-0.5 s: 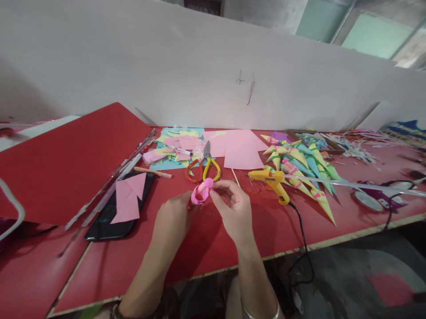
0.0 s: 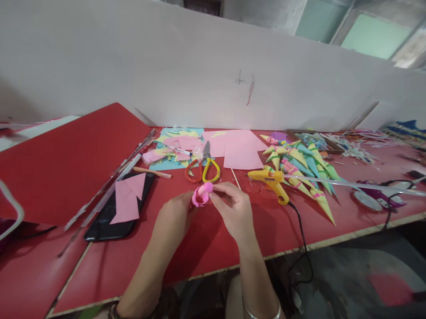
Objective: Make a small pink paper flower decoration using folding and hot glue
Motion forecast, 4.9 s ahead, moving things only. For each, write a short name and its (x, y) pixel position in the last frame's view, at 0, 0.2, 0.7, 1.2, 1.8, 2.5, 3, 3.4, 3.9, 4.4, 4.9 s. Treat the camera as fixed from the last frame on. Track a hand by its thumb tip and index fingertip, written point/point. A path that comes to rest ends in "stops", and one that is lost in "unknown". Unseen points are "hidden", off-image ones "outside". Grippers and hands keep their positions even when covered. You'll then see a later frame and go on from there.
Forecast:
pink paper flower: (202, 195) (201, 194) (202, 195) (202, 194) (201, 195) (204, 192) (203, 194) (204, 194) (196, 192) (210, 183) (201, 183)
left hand: (197, 201)/(199, 206) (199, 202)/(199, 209) (203, 201)/(200, 211) (203, 202)/(197, 213) (201, 202)/(198, 210) (196, 202)/(200, 204) (197, 202)/(197, 206) (203, 204)/(201, 210) (208, 212)/(214, 212) (210, 202)/(215, 205) (208, 209)/(206, 220)
right hand: (211, 194)/(206, 190) (212, 192)/(204, 190) (213, 192)/(206, 191) (214, 191)/(210, 191) (211, 193)/(206, 190) (213, 191)/(209, 189) (212, 190)/(209, 190) (212, 190)/(209, 190) (194, 208)/(192, 190) (203, 196)/(203, 189) (198, 199)/(196, 198)

